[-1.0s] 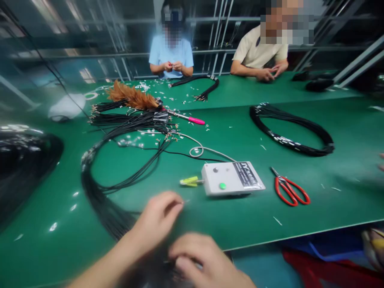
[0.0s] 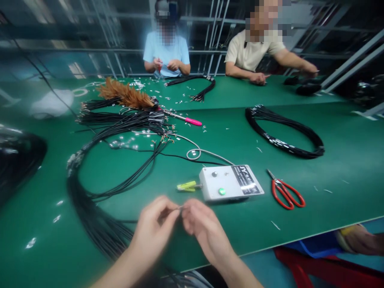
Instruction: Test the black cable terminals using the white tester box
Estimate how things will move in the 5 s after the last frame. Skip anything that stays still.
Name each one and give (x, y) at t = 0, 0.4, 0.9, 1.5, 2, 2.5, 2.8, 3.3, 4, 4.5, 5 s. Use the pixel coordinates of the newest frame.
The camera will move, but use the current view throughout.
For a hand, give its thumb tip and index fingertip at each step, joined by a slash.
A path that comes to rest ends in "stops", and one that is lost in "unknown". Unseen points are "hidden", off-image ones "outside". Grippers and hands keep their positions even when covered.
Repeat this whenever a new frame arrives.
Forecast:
black cable with stripped ends: (180, 209) (176, 205) (176, 204) (180, 203) (176, 205) (179, 203) (175, 190) stops
left hand: (178, 208)/(180, 216) (178, 208)/(177, 214) (176, 207)/(175, 212) (181, 203)/(181, 203) (174, 199)/(171, 204) (175, 198)/(177, 208) (173, 186)/(174, 193) stops
right hand: (191, 205)/(186, 207) (181, 202)/(178, 208) (183, 200)/(176, 203) (179, 201)/(177, 209) (186, 203)/(183, 208) (188, 198)/(189, 199) (193, 187)/(192, 186) (196, 184)/(195, 191) (196, 184)/(195, 191) (194, 184)/(195, 190) (220, 191)/(214, 184)

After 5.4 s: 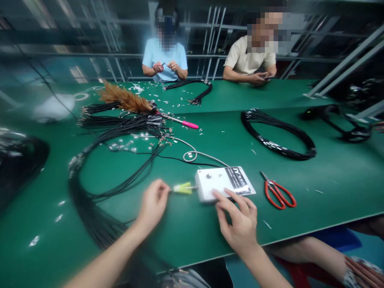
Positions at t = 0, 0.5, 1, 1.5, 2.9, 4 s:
black cable with stripped ends: (170, 190) (167, 190) (169, 191) (170, 191) (167, 193) (127, 155)
left hand: (168, 187)/(167, 193) (166, 185)/(163, 191) (169, 188)/(166, 195) (169, 188)/(168, 194) (166, 189)/(164, 194) (136, 160)/(133, 155)
right hand: (221, 204)/(216, 205) (202, 211)/(197, 206) (188, 189)/(183, 184) (189, 186)/(187, 190) (221, 206)/(220, 209) (165, 249)/(166, 254)

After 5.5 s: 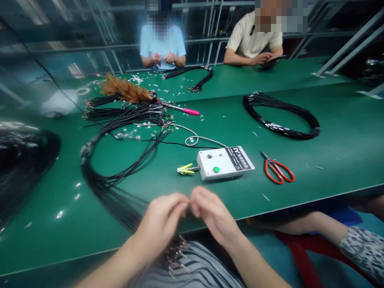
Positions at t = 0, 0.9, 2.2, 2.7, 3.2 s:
black cable with stripped ends: (189, 202) (182, 194) hidden hidden (183, 183)
left hand: (186, 203)/(191, 211) (180, 197)/(185, 192) unknown
right hand: (194, 194)/(195, 202) (185, 194)/(185, 199) unknown

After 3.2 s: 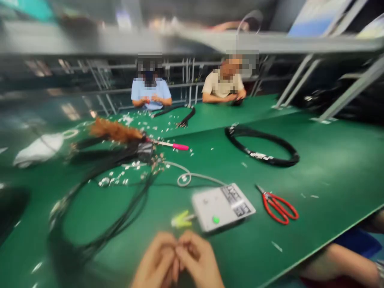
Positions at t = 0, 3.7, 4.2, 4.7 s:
left hand: (175, 246)/(176, 246) (172, 190)/(169, 170) unknown

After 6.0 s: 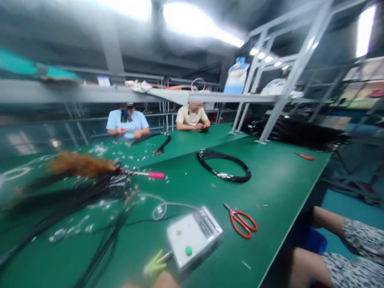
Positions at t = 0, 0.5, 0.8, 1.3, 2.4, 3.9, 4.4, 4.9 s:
black cable with stripped ends: outside outside outside (133, 284) (140, 272) hidden hidden hidden

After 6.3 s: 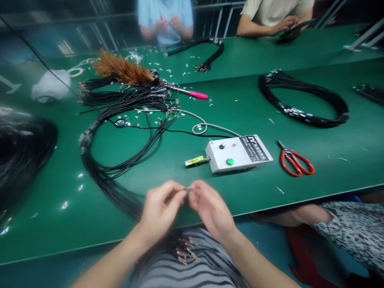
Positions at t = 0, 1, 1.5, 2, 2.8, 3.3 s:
black cable with stripped ends: (188, 189) (184, 187) (191, 183) (191, 180) (185, 164) (185, 163)
left hand: (185, 192)/(186, 196) (181, 190)/(187, 186) (190, 181)/(190, 185) (188, 178)/(188, 182) (183, 162)/(182, 168) (184, 161)/(184, 166)
right hand: (199, 183)/(191, 188) (188, 187)/(189, 193) (190, 185)/(193, 193) (197, 181)/(196, 179) (200, 160)/(197, 160) (199, 159)/(200, 162)

